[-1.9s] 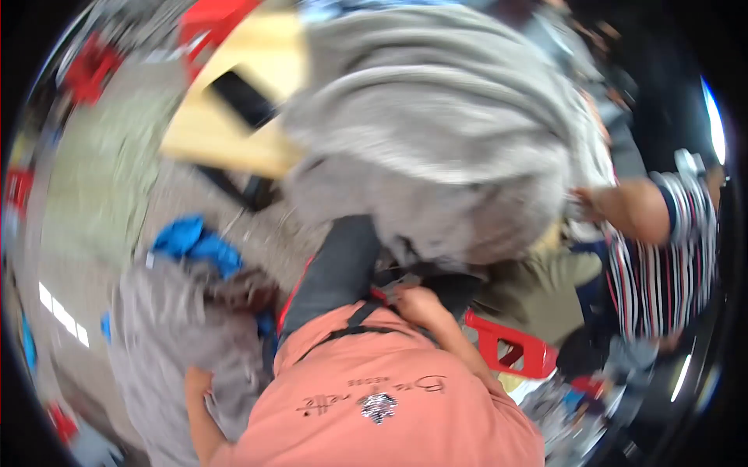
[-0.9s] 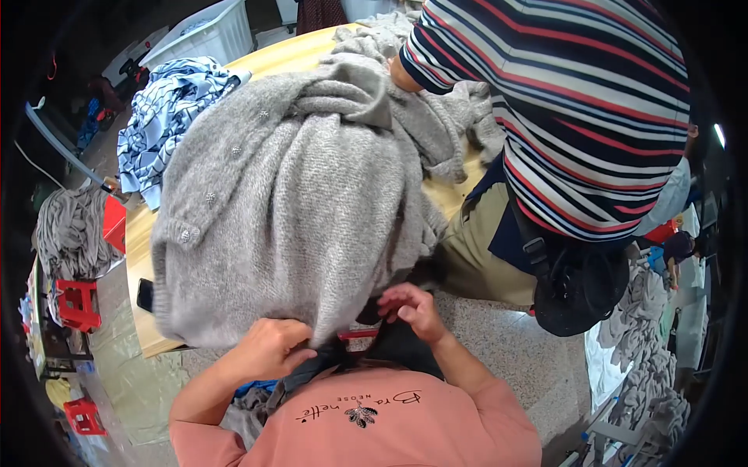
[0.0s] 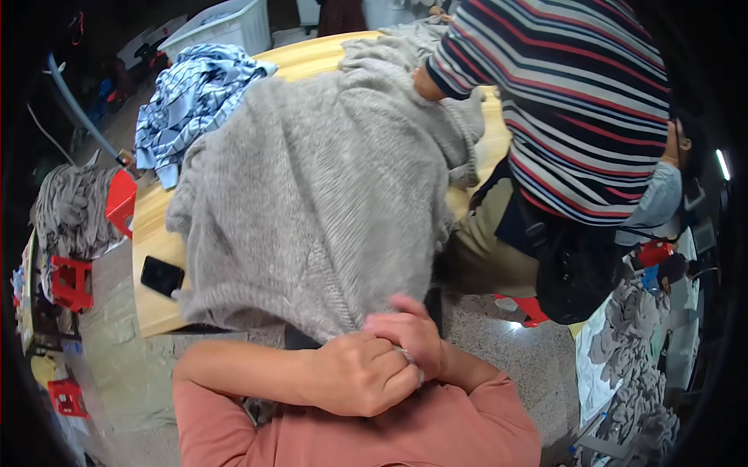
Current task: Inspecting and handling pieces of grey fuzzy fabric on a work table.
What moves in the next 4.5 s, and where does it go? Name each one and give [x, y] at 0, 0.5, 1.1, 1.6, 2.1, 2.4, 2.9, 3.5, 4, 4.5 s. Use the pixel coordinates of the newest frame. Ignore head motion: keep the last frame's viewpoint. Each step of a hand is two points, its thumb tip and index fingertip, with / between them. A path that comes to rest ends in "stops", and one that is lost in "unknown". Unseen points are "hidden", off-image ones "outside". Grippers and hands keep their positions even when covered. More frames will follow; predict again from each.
grey fuzzy buttoned cardigan: [321, 210] [344, 231] [394, 243] [442, 332] [324, 343] [351, 340] [356, 342] [376, 321] [370, 328] [364, 326]
left hand: [392, 381]/[392, 369] [259, 287]/[241, 268] [329, 257]/[318, 223] [363, 359]/[371, 334] [194, 348]/[198, 334] [255, 331]/[263, 329] [325, 308]/[340, 314] [347, 337]/[344, 320] [341, 330]/[342, 327] [342, 331]/[342, 329]
right hand: [391, 363]/[394, 335] [424, 377]/[418, 357] [460, 353]/[458, 347] [479, 366]/[470, 366] [445, 308]/[435, 299] [462, 312]/[456, 296] [403, 336]/[403, 312] [358, 327]/[354, 322] stops

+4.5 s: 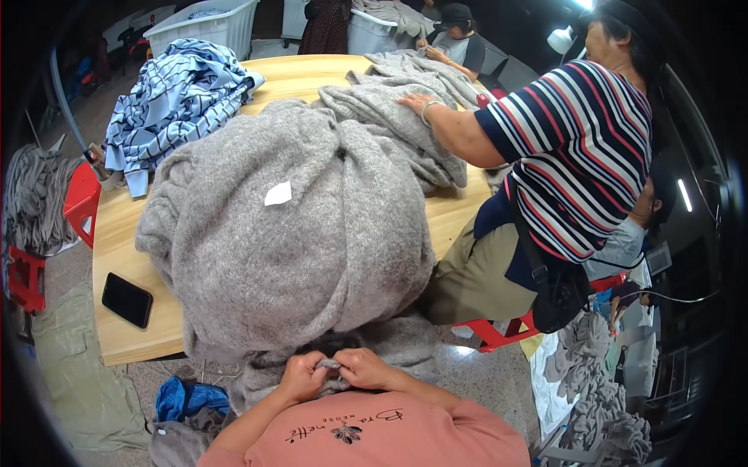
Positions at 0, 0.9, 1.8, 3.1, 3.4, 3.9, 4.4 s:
left hand: [328, 367]/[326, 365] [332, 363]/[332, 365] [342, 358]/[346, 355] [334, 370]/[343, 362] [329, 367]/[340, 361] [318, 366]/[330, 359] [316, 373]/[329, 364]
right hand: [340, 366]/[338, 363] [336, 359]/[337, 357] [360, 379]/[357, 370] [352, 368]/[346, 364] [348, 370]/[344, 367] stops

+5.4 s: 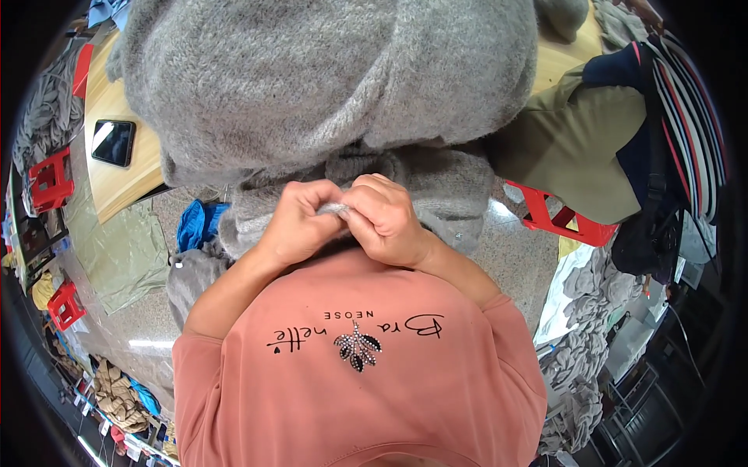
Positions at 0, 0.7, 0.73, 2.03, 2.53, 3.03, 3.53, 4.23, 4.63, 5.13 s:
grey fuzzy buttoned cardigan: [356, 187] [380, 197] [368, 198] [366, 190] [358, 200] [352, 194] [355, 191] [349, 206] [351, 202] [345, 205]
left hand: [346, 212]/[341, 213] [316, 188]/[315, 187] [307, 176]/[309, 177] [362, 204]/[368, 201] [344, 200]/[349, 191] [336, 193]/[343, 190] [332, 193]/[332, 189] [313, 198]/[314, 195] [349, 226]/[346, 225] [335, 203]/[330, 203]
right hand: [351, 204]/[350, 201] [359, 195]/[364, 183] [365, 193]/[371, 175] [380, 212]/[376, 206] [373, 202]/[367, 187] [375, 205]/[362, 188] [363, 194]/[351, 181] [387, 206]/[375, 187] [341, 204]/[345, 203] [347, 196]/[349, 195]

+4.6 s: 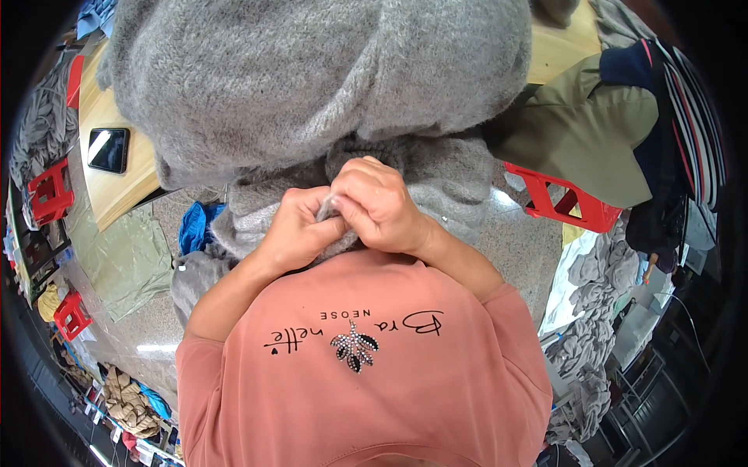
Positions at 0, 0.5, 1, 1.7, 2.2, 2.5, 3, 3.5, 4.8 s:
grey fuzzy buttoned cardigan: [348, 196] [342, 200] [354, 193] [365, 190] [358, 193] [357, 188] [354, 191] [352, 188] [346, 184]
left hand: [348, 221]/[345, 220] [332, 198]/[327, 198] [298, 164]/[306, 162] [286, 161]/[288, 158] [356, 194]/[364, 193] [350, 193]/[355, 182] [337, 196]/[341, 189] [324, 198]/[340, 191] [321, 200]/[327, 189]
right hand: [338, 198]/[342, 198] [344, 190]/[346, 189] [388, 209]/[398, 177] [463, 198]/[464, 180] [379, 210]/[378, 201] [372, 198]/[367, 191] [368, 194]/[352, 180] [366, 203]/[361, 199] [358, 195]/[351, 183]

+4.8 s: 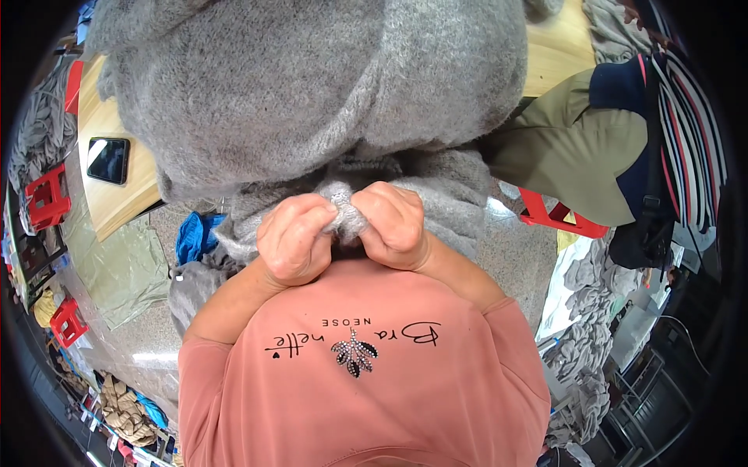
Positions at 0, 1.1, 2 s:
left hand: [323, 216]/[330, 206] [320, 211]/[324, 203] [334, 205]/[341, 201]
right hand: [359, 211]/[353, 200] [350, 201]/[340, 190] [369, 224]/[352, 223]

